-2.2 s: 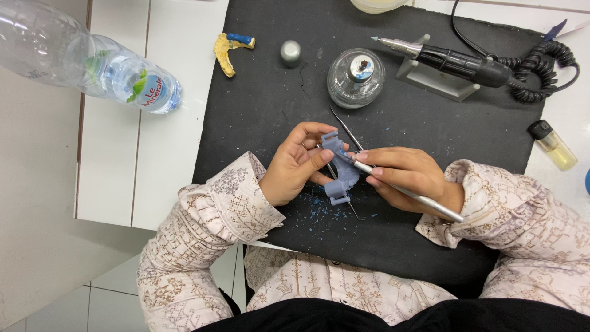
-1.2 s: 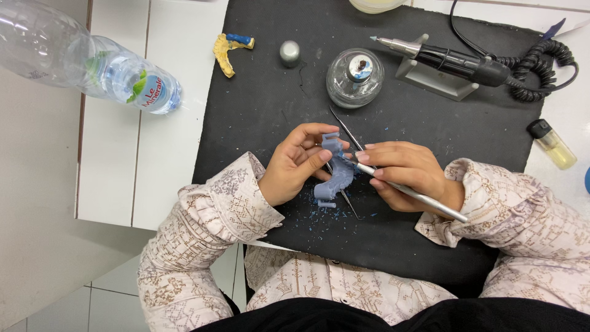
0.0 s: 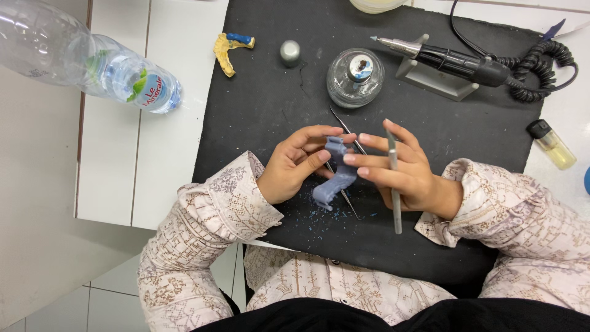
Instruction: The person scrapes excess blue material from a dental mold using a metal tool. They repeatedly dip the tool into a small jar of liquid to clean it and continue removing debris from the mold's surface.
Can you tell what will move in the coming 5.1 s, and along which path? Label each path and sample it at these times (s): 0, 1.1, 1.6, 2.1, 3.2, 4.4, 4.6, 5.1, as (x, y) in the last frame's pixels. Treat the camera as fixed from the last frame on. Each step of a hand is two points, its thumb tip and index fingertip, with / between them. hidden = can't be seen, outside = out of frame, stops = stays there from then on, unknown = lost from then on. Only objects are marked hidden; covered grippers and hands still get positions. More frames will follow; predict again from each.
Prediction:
blue dental arch mold: (341, 173) (289, 110) (289, 108) (289, 109) (292, 109) (291, 106) (291, 107) (307, 120)
silver-handled craft knife: (395, 180) (426, 153) stops
thin metal wax carver: (343, 192) (343, 192) (328, 166) (394, 193) (458, 100) (467, 115) (467, 115) (322, 214)
left hand: (326, 153)/(338, 130) (260, 100)/(254, 71) (259, 98)/(253, 70) (259, 98)/(252, 69) (261, 97)/(257, 68) (259, 94)/(254, 65) (259, 95)/(256, 65) (286, 106)/(291, 80)
right hand: (368, 174)/(362, 171) (352, 202)/(334, 194) (354, 199)/(338, 192) (379, 185)/(387, 180) (464, 80)/(478, 72) (453, 97)/(474, 85) (452, 98)/(473, 85) (368, 185)/(352, 179)

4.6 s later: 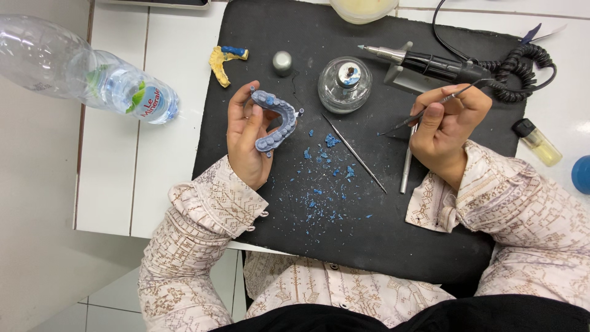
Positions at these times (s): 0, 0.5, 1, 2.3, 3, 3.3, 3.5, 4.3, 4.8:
blue dental arch mold: (287, 118) (302, 131) (302, 131) (318, 149) stops
silver-handled craft knife: (408, 155) (408, 155) (408, 155) (375, 134) stops
thin metal wax carver: (433, 105) (307, 184) stops
left hand: (258, 107)/(255, 82) (283, 118)/(287, 96) (289, 122)/(291, 97) (301, 131)/(311, 112) (303, 136)/(314, 116) stops
right hand: (431, 104)/(448, 93) (361, 188)/(345, 181) (424, 153)/(409, 145) (356, 124)/(356, 117) (355, 122)/(352, 116) (351, 122)/(351, 116) (350, 119)/(352, 115) (352, 121)/(353, 114) (349, 125)/(348, 117)

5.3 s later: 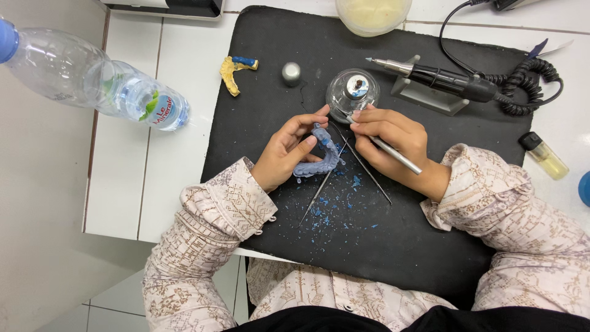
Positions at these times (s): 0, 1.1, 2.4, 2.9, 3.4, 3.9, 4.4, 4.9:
silver-handled craft knife: (384, 146) (384, 155) (384, 172) (389, 170) (388, 171) (390, 169) (388, 169) (382, 167)
right hand: (356, 131)/(356, 124) (357, 141)/(356, 133) (355, 149)/(367, 149) (354, 146)/(364, 147) (356, 148)/(365, 148) (355, 149)/(363, 145) stops

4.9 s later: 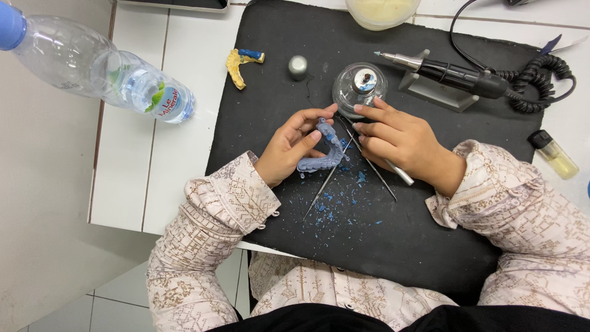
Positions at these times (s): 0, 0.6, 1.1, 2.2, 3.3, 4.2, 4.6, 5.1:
silver-handled craft knife: (389, 163) (375, 159) (373, 156) (366, 166) (435, 105) (432, 90) (433, 112) (435, 98)
right hand: (358, 143)/(367, 140) (352, 140)/(359, 134) (349, 138)/(356, 133) (351, 146)/(354, 137) (404, 103)/(415, 97) (406, 92)/(414, 87) (402, 107)/(412, 102) (407, 95)/(417, 90)

